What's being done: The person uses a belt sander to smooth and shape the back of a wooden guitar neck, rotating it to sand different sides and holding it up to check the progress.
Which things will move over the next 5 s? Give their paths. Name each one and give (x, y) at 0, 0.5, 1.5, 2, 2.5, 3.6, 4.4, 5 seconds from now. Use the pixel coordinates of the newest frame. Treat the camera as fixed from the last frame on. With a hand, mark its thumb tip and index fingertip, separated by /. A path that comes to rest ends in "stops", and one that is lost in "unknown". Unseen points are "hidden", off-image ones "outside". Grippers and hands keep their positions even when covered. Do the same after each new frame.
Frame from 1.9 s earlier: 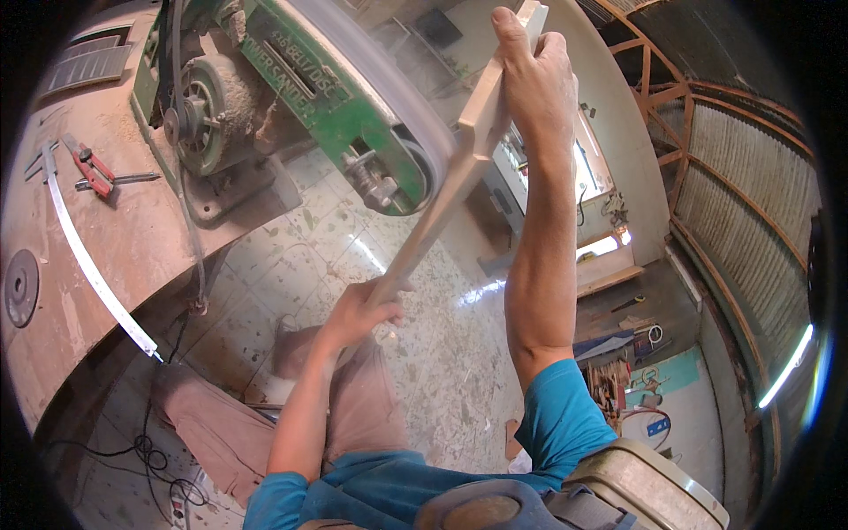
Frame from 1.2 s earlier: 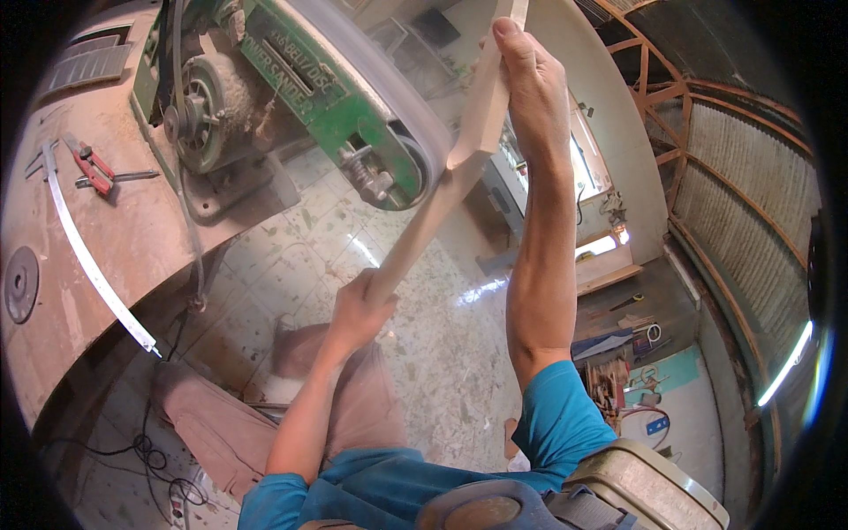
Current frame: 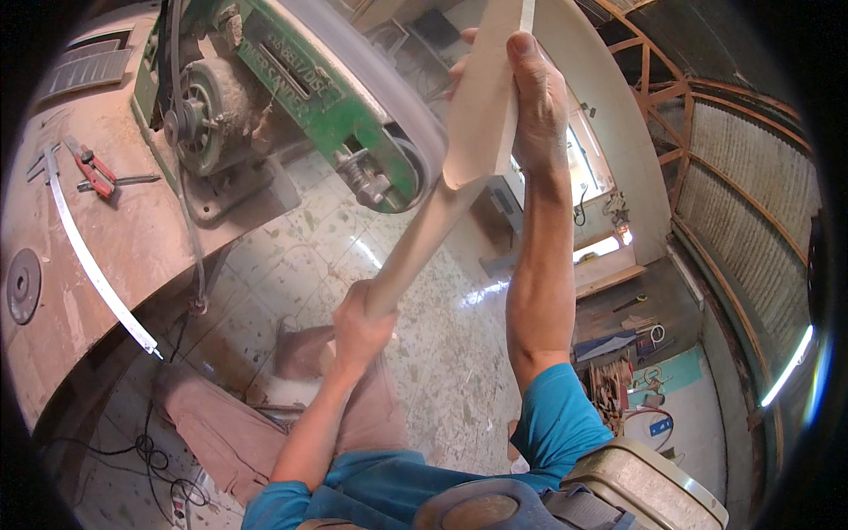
wooden guitar neck: (423, 236) (422, 233) (431, 232) (427, 231) (430, 237) (428, 234) (438, 234) (525, 251)
left hand: (389, 303)/(379, 287) (393, 303)/(386, 285) (411, 317)/(424, 301) (409, 311)/(420, 288) (407, 312)/(394, 290) (414, 309)/(422, 290) (416, 331)/(438, 300) (459, 320)/(467, 276)
right hand: (526, 34)/(469, 37) (494, 24)/(470, 45) (478, 30)/(523, 61) (469, 25)/(496, 58) (494, 30)/(452, 43) (460, 27)/(491, 56) (475, 55)/(522, 86) (519, 249)/(515, 245)

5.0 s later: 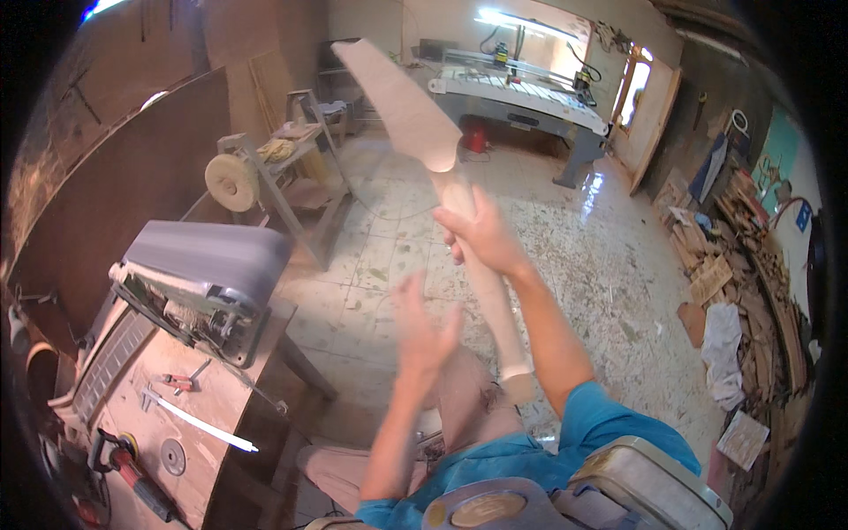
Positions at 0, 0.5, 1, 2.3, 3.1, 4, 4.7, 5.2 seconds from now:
wooden guitar neck: (457, 205) (511, 245) (364, 205) (281, 229) (278, 230) (283, 230) (335, 185) (295, 212)
left hand: (456, 306)/(426, 269) (429, 304)/(416, 268) (425, 313)/(380, 307) (376, 305)/(362, 290) (368, 312)/(365, 298) (361, 320)/(365, 302) (405, 289)/(371, 288) (380, 298)/(350, 299)
right hand: (441, 214)/(450, 206) (533, 267)/(526, 246) (391, 88)/(316, 97) (193, 158)/(218, 173) (199, 163)/(220, 162) (210, 168)/(230, 149) (313, 82)/(294, 108) (249, 108)/(234, 125)

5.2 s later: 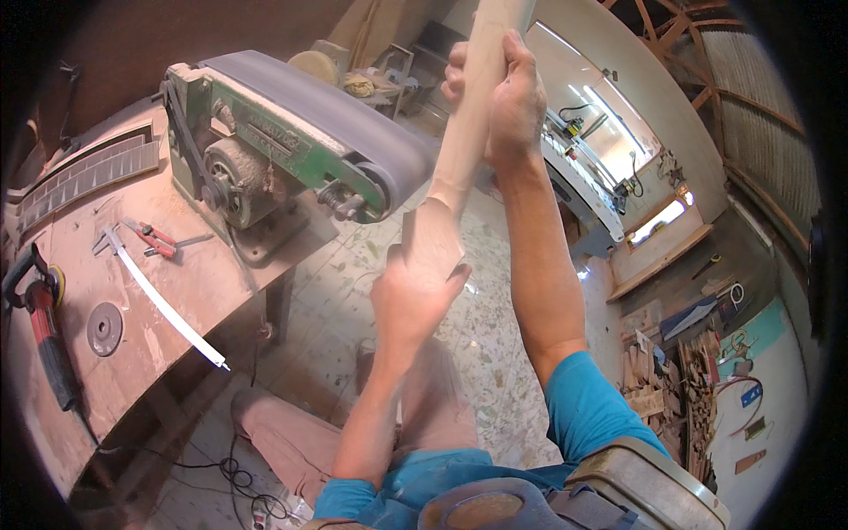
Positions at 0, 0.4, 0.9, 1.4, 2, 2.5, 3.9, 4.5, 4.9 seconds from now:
wooden guitar neck: (461, 146) (440, 140) (428, 144) (429, 140) (464, 172) (535, 237) (505, 230) (452, 235) (429, 240)
left hand: (464, 270)/(423, 256) (459, 270)/(427, 254) (443, 276)/(437, 268) (411, 265)/(464, 251) (448, 278)/(447, 255) (449, 314)/(444, 260) (524, 237)/(503, 242) (437, 278)/(417, 263) (409, 284)/(394, 272)
right hand: (514, 39)/(471, 33) (463, 24)/(435, 35) (422, 26)/(422, 29) (397, 37)/(439, 27) (472, 88)/(484, 85) (583, 202)/(563, 204) (642, 185)/(597, 153) (576, 71)/(522, 40) (575, 89)/(522, 56)

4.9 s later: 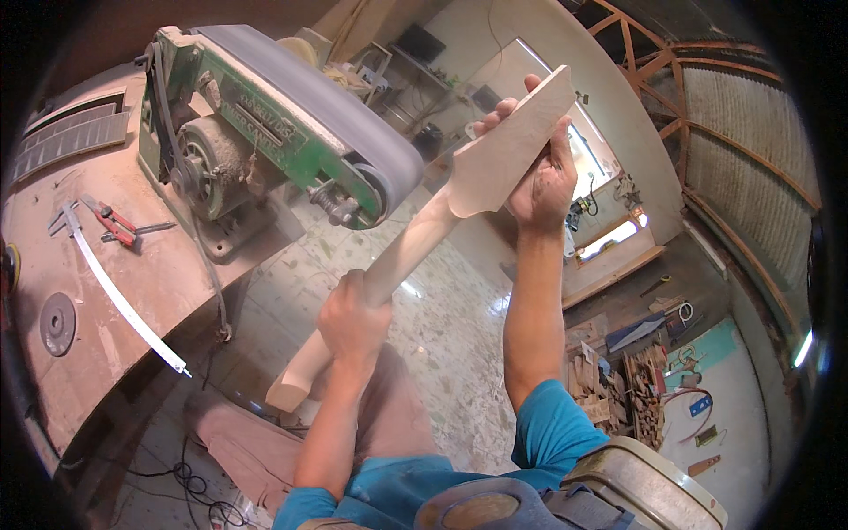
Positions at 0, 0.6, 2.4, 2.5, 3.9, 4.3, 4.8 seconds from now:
wooden guitar neck: (408, 250) (383, 259) (385, 254) (385, 252) (396, 245) stops
left hand: (377, 292)/(363, 278) (360, 297)/(347, 289) (370, 298)/(362, 275) (370, 299)/(362, 274) (383, 298)/(398, 272) (389, 304)/(412, 281) (384, 301)/(381, 273)
right hand: (574, 121)/(529, 82) (547, 122)/(499, 84) (515, 73)/(464, 75) (514, 70)/(462, 74) (477, 54)/(472, 40) (463, 54)/(486, 42) (476, 55)/(451, 42)

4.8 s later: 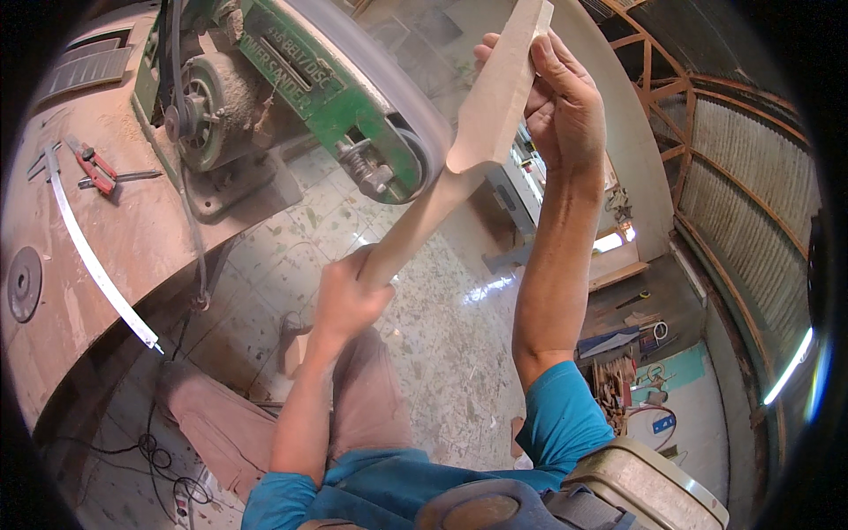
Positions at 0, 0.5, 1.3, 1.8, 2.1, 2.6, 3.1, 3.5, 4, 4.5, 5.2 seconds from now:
wooden guitar neck: (413, 228) (417, 222) (456, 249) (481, 256) (477, 250) (444, 234) (441, 240) (401, 230) (398, 232) (402, 225) (395, 243)
left hand: (383, 283)/(383, 252) (392, 291)/(410, 260) (458, 298)/(417, 282) (473, 297)/(439, 285) (473, 294)/(444, 294) (453, 284)/(422, 278) (389, 273)/(371, 252) (360, 262)/(350, 248) (367, 273)/(358, 248) (377, 275)/(370, 247) (366, 279)/(356, 266)
right hand: (541, 42)/(511, 22) (514, 25)/(518, 22) (564, 205)/(532, 187) (515, 255)/(503, 225) (512, 242)/(498, 213) (558, 199)/(519, 174) (619, 123)/(587, 87) (601, 97)/(558, 59) (586, 66)/(536, 43) (572, 44)/(530, 29) (585, 81)/(536, 33)

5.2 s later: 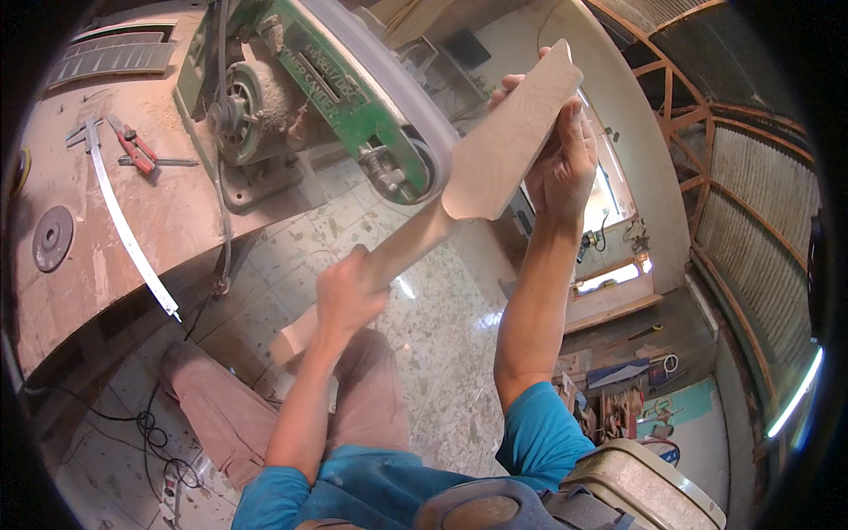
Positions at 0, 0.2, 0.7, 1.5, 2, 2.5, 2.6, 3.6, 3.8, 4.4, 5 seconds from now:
wooden guitar neck: (407, 245) (409, 239) (417, 231) (431, 224) (432, 228) (437, 222) (446, 231) (547, 308) (543, 295) (541, 196) (496, 151)
left hand: (379, 281)/(371, 268) (381, 278)/(375, 259) (397, 279)/(403, 269) (411, 282)/(422, 262) (407, 275)/(401, 256) (417, 285)/(428, 265) (425, 293)/(447, 283) (487, 267)/(529, 240) (460, 300)/(475, 262) (448, 294)/(421, 249) (436, 271)/(406, 236)
right hand: (580, 102)/(539, 59) (580, 80)/(532, 63) (542, 51)/(520, 53) (521, 53)/(539, 72) (542, 46)/(508, 40) (510, 39)/(530, 57) (509, 58)/(557, 81) (539, 328)/(533, 308) (555, 305)/(563, 282) (655, 169)/(615, 110) (616, 65)/(555, 31)

